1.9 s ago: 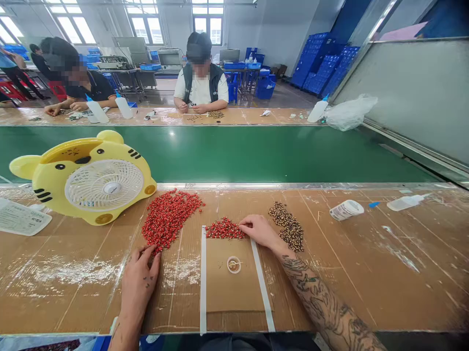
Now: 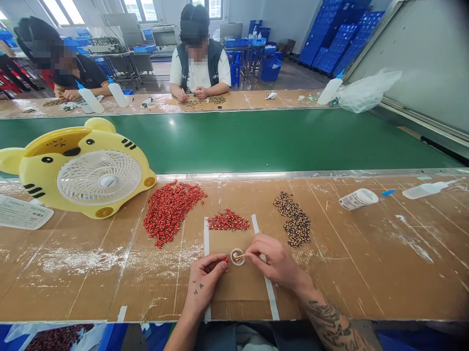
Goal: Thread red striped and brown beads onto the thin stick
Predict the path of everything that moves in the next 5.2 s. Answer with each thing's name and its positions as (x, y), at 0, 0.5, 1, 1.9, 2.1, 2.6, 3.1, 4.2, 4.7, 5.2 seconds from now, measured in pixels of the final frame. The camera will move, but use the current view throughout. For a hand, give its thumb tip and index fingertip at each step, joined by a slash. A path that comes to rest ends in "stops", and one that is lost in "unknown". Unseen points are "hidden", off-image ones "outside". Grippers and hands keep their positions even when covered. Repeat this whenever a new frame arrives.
red striped bead: (226, 260) (226, 261) (225, 261) (226, 262) (225, 262) (229, 267) (241, 270) (243, 260) (248, 213) hidden
brown metallic bead: hidden hidden hidden hidden hidden (256, 253) (244, 269) hidden hidden hidden
left hand: (228, 262)/(227, 257) (227, 263)/(226, 259) (226, 263)/(226, 259) (225, 264)/(224, 260) (226, 264)/(225, 260) (227, 268)/(227, 263) (241, 273)/(242, 273) (241, 265)/(249, 260) (161, 247)/(160, 239) (164, 248)/(167, 247)
right hand: (247, 253)/(249, 261) (241, 255)/(244, 262) (245, 252)/(249, 263) (291, 241)/(288, 248) (288, 238)/(287, 244) (259, 254)/(257, 254) (247, 273)/(244, 277) (244, 261)/(244, 261) (252, 214)/(248, 212) (255, 217)/(252, 216)

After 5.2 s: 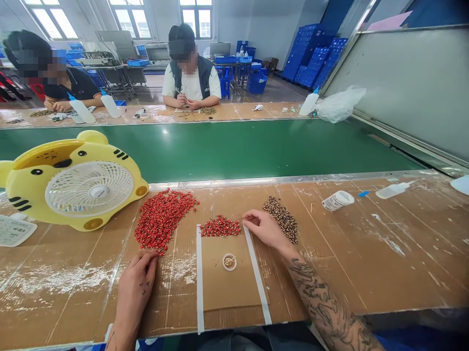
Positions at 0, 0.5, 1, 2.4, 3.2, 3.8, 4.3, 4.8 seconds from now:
red striped bead: (158, 254) (199, 266) (211, 270) (219, 267) (218, 268) (217, 268) (218, 268) (222, 272)
left hand: (156, 258)/(159, 256) (196, 263)/(195, 264) (209, 268)/(206, 265) (219, 270)/(219, 265) (220, 271)/(219, 266) (218, 270)/(217, 265) (220, 270)/(218, 266) (222, 274)/(224, 271)
right hand: (245, 221)/(242, 221) (236, 256)/(234, 257) (229, 260)/(231, 266) (239, 257)/(242, 265) (233, 259)/(240, 269) (267, 236)/(264, 240) (272, 236)/(271, 242) (230, 271)/(231, 275)

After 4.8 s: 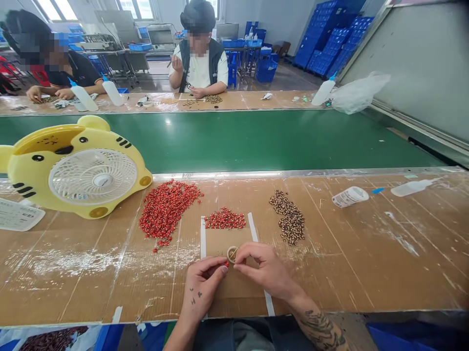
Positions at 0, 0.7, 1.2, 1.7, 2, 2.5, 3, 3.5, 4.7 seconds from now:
red striped bead: (226, 264) (228, 266) (228, 264) (243, 221) (238, 211) hidden hidden hidden hidden
red striped bead: hidden hidden hidden hidden hidden (162, 245) (223, 258) stops
left hand: (227, 267)/(229, 263) (226, 269)/(231, 268) (225, 268)/(229, 265) (189, 249)/(189, 241) (161, 248)/(164, 242) (159, 247)/(161, 244) (223, 260)/(224, 260) stops
right hand: (235, 264)/(236, 268) (232, 265)/(229, 268) (228, 265)/(226, 269) (244, 221)/(241, 224) (240, 209)/(237, 212) (253, 222)/(249, 225) (238, 248)/(238, 251) (235, 246)/(236, 251) (238, 252)/(240, 260)

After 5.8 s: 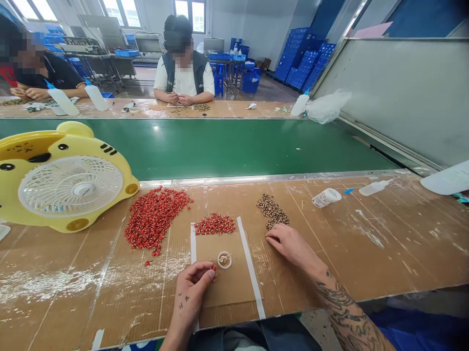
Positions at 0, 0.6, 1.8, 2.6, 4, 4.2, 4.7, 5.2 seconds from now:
red striped bead: (214, 268) (220, 272) (221, 275) (221, 270) hidden hidden hidden hidden
red striped bead: hidden hidden hidden hidden (205, 270) (210, 269) (211, 267) (214, 266)
brown metallic bead: (266, 237) (226, 269) hidden hidden hidden hidden hidden hidden
left hand: (213, 270)/(212, 267) (220, 274)/(221, 272) (219, 277)/(224, 278) (221, 274)/(222, 272) (203, 269)/(201, 262) (211, 273)/(210, 265) (213, 270)/(212, 266) (217, 269)/(216, 265)
right hand: (269, 237)/(267, 243) (228, 268)/(226, 272) (222, 274)/(219, 278) (224, 272)/(221, 278) (228, 255)/(227, 258) (227, 256)/(228, 261) (227, 256)/(229, 264) (235, 253)/(236, 262)

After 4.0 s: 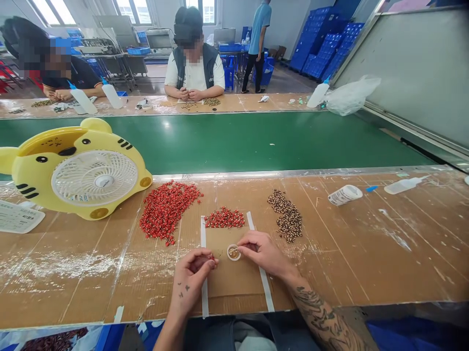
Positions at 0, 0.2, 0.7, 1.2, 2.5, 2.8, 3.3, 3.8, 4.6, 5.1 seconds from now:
red striped bead: (215, 260) (220, 260) (221, 258) (224, 257) (224, 258) (225, 258) (225, 258) (235, 263) stops
brown metallic bead: hidden hidden hidden hidden hidden hidden (268, 232) (241, 261) (238, 265) hidden
left hand: (213, 259)/(212, 253) (221, 263)/(220, 256) (223, 261)/(222, 257) (227, 260)/(225, 256) (226, 261)/(224, 257) (225, 259)/(225, 256) (227, 261)/(225, 257) (238, 269)/(236, 264) (234, 268)/(239, 269) (233, 267)/(240, 267)
right hand: (238, 248)/(237, 251) (237, 249)/(238, 254) (237, 249)/(239, 256) (245, 245)/(246, 254) (268, 229)/(264, 230) (281, 231)/(277, 232) (272, 234)/(264, 234) (242, 261)/(242, 263) (237, 266)/(236, 269) (236, 266)/(234, 270)

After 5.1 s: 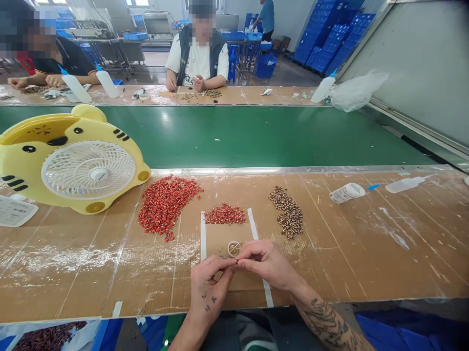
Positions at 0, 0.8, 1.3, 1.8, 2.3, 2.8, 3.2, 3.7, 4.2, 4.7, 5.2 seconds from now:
red striped bead: (237, 262) (239, 212) hidden hidden hidden hidden hidden hidden hidden hidden hidden
red striped bead: hidden hidden (181, 246) (222, 258) (226, 258) stops
left hand: (234, 265)/(241, 265) (171, 243)/(175, 238) (183, 249)/(181, 240) (224, 261)/(220, 255) (226, 260)/(225, 258) (225, 259)/(223, 256) (225, 257)/(224, 254) (228, 259)/(227, 256) (227, 259)/(227, 256) (226, 257)/(225, 254) (223, 258)/(222, 253)
right hand: (237, 264)/(236, 268) (240, 213)/(238, 216) (245, 240)/(241, 239) (236, 241)/(237, 246) (237, 245)/(240, 251) (237, 246)/(242, 254) (238, 245)/(242, 253) (245, 252)/(246, 258) (242, 252)/(247, 261) (242, 243)/(252, 254) (289, 231)/(284, 232)

